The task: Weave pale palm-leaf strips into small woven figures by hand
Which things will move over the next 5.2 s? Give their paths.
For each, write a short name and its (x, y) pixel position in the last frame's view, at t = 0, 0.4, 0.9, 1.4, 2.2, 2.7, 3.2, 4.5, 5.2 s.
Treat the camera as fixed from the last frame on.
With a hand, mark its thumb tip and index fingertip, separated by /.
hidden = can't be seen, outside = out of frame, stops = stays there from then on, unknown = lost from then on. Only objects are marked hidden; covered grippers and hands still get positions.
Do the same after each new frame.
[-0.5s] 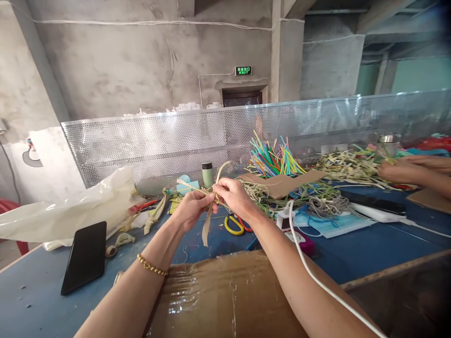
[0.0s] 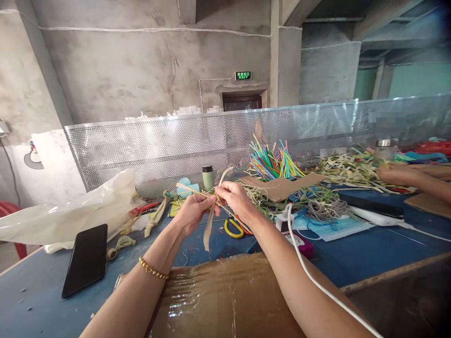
pale palm-leaf strip weaving: (214, 198) (215, 200) (217, 205) (212, 211) (200, 218) (195, 219) (196, 217) stops
left hand: (222, 197)/(220, 210) (219, 201)/(217, 207) (221, 211)/(219, 212) (219, 215)/(217, 216) (207, 222)/(203, 223) (199, 225)/(195, 225) (200, 219)/(200, 221) (199, 217)/(201, 215) (197, 216)/(196, 217)
right hand: (214, 188)/(219, 197) (219, 181)/(224, 190) (217, 189)/(218, 194) (211, 195)/(211, 199) (204, 203)/(205, 206) (197, 206)/(198, 212) (196, 204)/(198, 209) (200, 200)/(202, 200) (200, 202)/(198, 200)

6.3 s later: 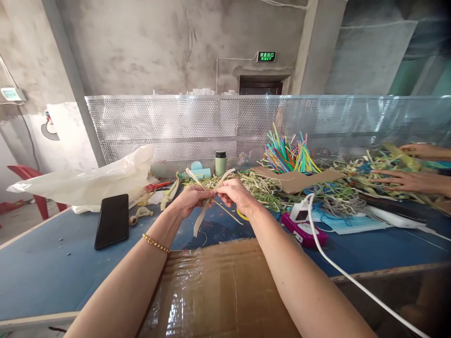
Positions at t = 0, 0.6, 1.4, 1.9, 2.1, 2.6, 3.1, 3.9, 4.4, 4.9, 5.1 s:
right hand: (216, 190)/(220, 194) (216, 186)/(218, 190) (215, 181)/(221, 189) (218, 182)/(222, 186) (223, 180)/(228, 182) (236, 179)/(239, 180) (218, 178)/(218, 181) (216, 182)/(220, 186) (216, 170)/(218, 177) (214, 175)/(221, 180) (214, 173)/(219, 180)

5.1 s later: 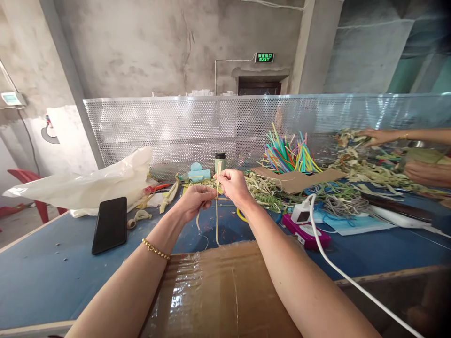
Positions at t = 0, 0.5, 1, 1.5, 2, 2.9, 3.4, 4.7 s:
left hand: (222, 193)/(216, 195) (217, 192)/(211, 196) (217, 192)/(211, 196) (219, 191)/(213, 191) (222, 198)/(217, 197) (211, 190)/(206, 190) (214, 190)/(212, 192) (215, 193)/(210, 189)
right hand: (213, 175)/(218, 181) (209, 183)/(215, 188) (213, 185)/(215, 187) (216, 186)/(218, 186) (217, 183)/(222, 190) (209, 186)/(215, 191) (210, 184)/(217, 188) (217, 173)/(221, 174)

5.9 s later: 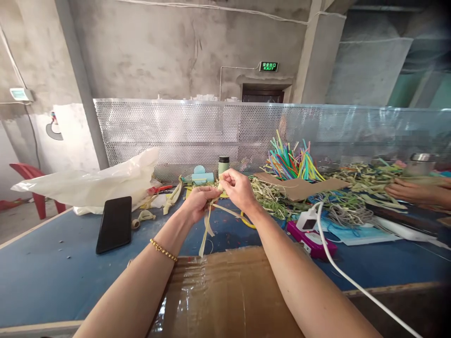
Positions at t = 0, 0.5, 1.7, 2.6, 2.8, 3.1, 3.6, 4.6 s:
pale palm-leaf strip weaving: (215, 195) (215, 199) (218, 192) (220, 193) (218, 194) (214, 194) (214, 194) (205, 191)
left hand: (224, 192)/(219, 193) (226, 195)/(216, 195) (223, 195)/(219, 197) (223, 198)/(220, 200) (221, 200)/(219, 202) (214, 199)/(214, 201) (218, 193)/(214, 195) (209, 186)/(204, 191)
right hand: (222, 181)/(221, 181) (222, 182)/(220, 187) (219, 185)/(222, 184) (219, 189)/(226, 189) (218, 189)/(224, 190) (213, 189)/(219, 193) (215, 187)/(217, 192) (211, 191)/(210, 198)

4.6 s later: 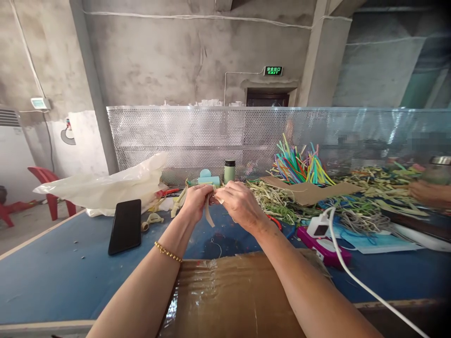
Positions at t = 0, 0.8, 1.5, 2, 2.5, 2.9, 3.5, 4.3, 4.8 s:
pale palm-leaf strip weaving: (213, 195) (216, 196) (217, 195) (215, 195) (208, 197) (212, 197) (218, 200) (221, 200) (217, 199)
left hand: (216, 190)/(212, 195) (224, 189)/(221, 190) (225, 187)/(219, 195) (219, 187)/(217, 187) (208, 184)/(206, 184) (210, 188)/(209, 189) (214, 194)/(213, 193) (222, 194)/(218, 200) (218, 189)/(214, 198)
right hand: (218, 196)/(218, 202) (222, 192)/(221, 199) (221, 192)/(223, 200) (219, 201)/(219, 198) (208, 208)/(210, 207) (220, 197)/(219, 203) (230, 198)/(236, 203) (233, 200)/(234, 205) (222, 199)/(225, 209)

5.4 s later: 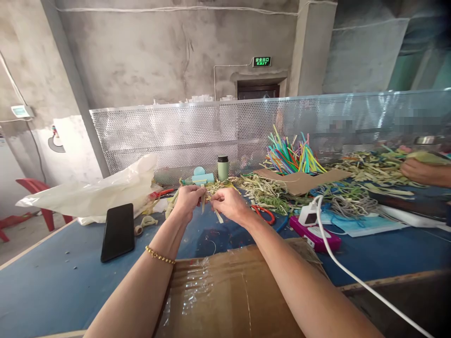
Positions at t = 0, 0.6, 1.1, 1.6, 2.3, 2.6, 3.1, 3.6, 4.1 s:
right hand: (215, 203)/(211, 207) (216, 202)/(214, 206) (214, 199)/(211, 207) (213, 194)/(215, 203) (214, 199)/(208, 196) (211, 198)/(203, 196) (214, 194)/(211, 199) (212, 191)/(215, 197) (211, 191)/(220, 195)

